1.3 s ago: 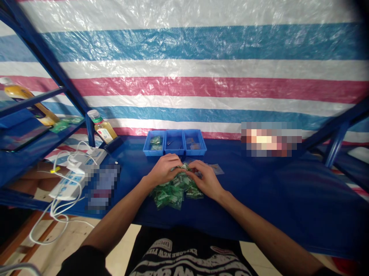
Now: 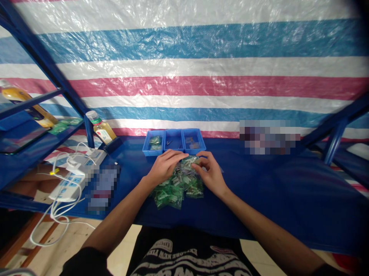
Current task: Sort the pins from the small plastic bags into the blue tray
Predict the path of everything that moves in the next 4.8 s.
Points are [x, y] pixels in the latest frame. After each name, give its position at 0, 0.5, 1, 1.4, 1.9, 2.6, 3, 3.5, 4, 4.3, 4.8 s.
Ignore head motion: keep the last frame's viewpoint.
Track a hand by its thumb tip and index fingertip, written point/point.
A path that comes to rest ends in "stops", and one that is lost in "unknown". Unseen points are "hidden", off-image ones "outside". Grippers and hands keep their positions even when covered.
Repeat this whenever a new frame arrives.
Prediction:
left hand: [179, 162]/[188, 156] [184, 167]/[183, 169] [188, 173]/[185, 171] [187, 172]/[183, 170] [186, 170]/[184, 171] [184, 166]/[190, 166] [183, 165]/[186, 165] [186, 167]/[183, 166] [186, 168]/[185, 168] [186, 168]/[182, 171] [186, 169]/[186, 165]
right hand: [193, 165]/[197, 157] [188, 174]/[188, 170] [189, 171]/[190, 175] [187, 171]/[191, 176] [187, 173]/[189, 172] [193, 164]/[197, 159] [189, 172]/[192, 152] [191, 167]/[189, 166] [189, 169]/[188, 170] stops

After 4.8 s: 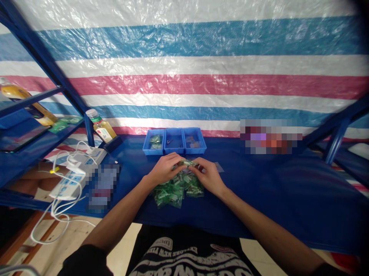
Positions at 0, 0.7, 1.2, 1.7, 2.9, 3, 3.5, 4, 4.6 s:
left hand: [187, 168]/[186, 165] [185, 165]/[179, 168] stops
right hand: [190, 167]/[190, 169] [190, 167]/[191, 169] [191, 167]/[196, 172] [192, 167]/[197, 173] [190, 167]/[194, 171] stops

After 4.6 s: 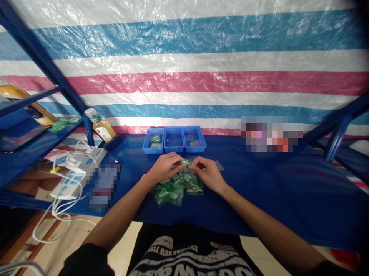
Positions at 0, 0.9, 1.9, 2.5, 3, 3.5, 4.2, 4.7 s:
small plastic bag of green parts: [186, 163] [166, 141] [153, 140] stops
small plastic bag of green parts: hidden hidden hidden hidden hidden [190, 185] [184, 172] [189, 165]
left hand: [186, 166]/[179, 168] [167, 145]/[168, 145] [159, 144]/[158, 147] [160, 143]/[162, 141] [175, 156]/[180, 154] [174, 155]/[179, 154] [176, 158]/[181, 156] [187, 169]/[187, 167]
right hand: [190, 166]/[194, 170] [193, 161]/[193, 166] [181, 188]/[176, 183] [179, 198]/[176, 187] [180, 187]/[179, 188] [187, 192]/[182, 188] [189, 172]/[186, 174] [198, 162]/[199, 163]

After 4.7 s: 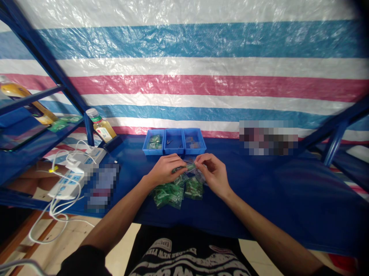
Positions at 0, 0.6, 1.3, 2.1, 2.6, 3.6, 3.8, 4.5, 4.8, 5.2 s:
left hand: [187, 170]/[187, 168] [188, 173]/[187, 170] [187, 171]/[188, 170] [186, 169]/[183, 170] [186, 169]/[182, 170] [188, 171]/[186, 171] [187, 171]/[186, 171] [187, 169]/[183, 170] [189, 172]/[181, 173] [187, 171]/[180, 170]
right hand: [198, 163]/[199, 165] [192, 167]/[193, 170] [190, 168]/[193, 171] [190, 168]/[190, 167] [189, 168]/[190, 169] [191, 170]/[191, 174] [189, 170]/[190, 172] [189, 169]/[192, 172] [192, 165]/[193, 169] [192, 165]/[196, 171]

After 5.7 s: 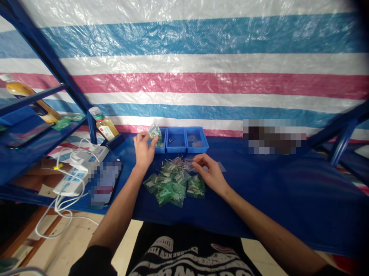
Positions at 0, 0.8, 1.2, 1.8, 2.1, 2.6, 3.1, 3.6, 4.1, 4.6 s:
left hand: [159, 139]/[157, 140] [172, 150]/[174, 150] [181, 163]/[180, 160] [174, 158]/[175, 157] [176, 158]/[177, 157] [175, 159]/[175, 158] [173, 159]/[174, 158] [172, 158]/[173, 160] [183, 161]/[184, 163] [191, 176]/[186, 170]
right hand: [194, 163]/[194, 163] [194, 171]/[189, 166] [189, 171]/[187, 170] [189, 172]/[187, 172] [189, 173]/[187, 172] [189, 173]/[187, 173] [189, 173]/[187, 173] [190, 173]/[187, 173] [189, 170]/[188, 168] [188, 170]/[188, 173]

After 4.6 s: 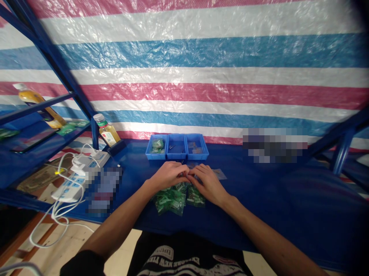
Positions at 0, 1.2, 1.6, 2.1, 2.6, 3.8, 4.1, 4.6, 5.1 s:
small metal pin: hidden hidden hidden hidden hidden [190, 169] [191, 169] [190, 162] [173, 153]
left hand: [192, 182]/[187, 177] [189, 175]/[190, 174] [190, 175]/[190, 175] [189, 174]/[188, 175] [188, 174]/[187, 175] [188, 172]/[187, 173] [188, 172]/[187, 173] [184, 165]/[183, 166] [173, 154]/[172, 156]
right hand: [189, 176]/[189, 179] [194, 174]/[191, 175] [194, 174]/[192, 175] [193, 174]/[191, 172] [193, 173]/[192, 170] [197, 170]/[195, 173] [198, 168]/[198, 174] [197, 169]/[196, 164] [195, 171]/[195, 166]

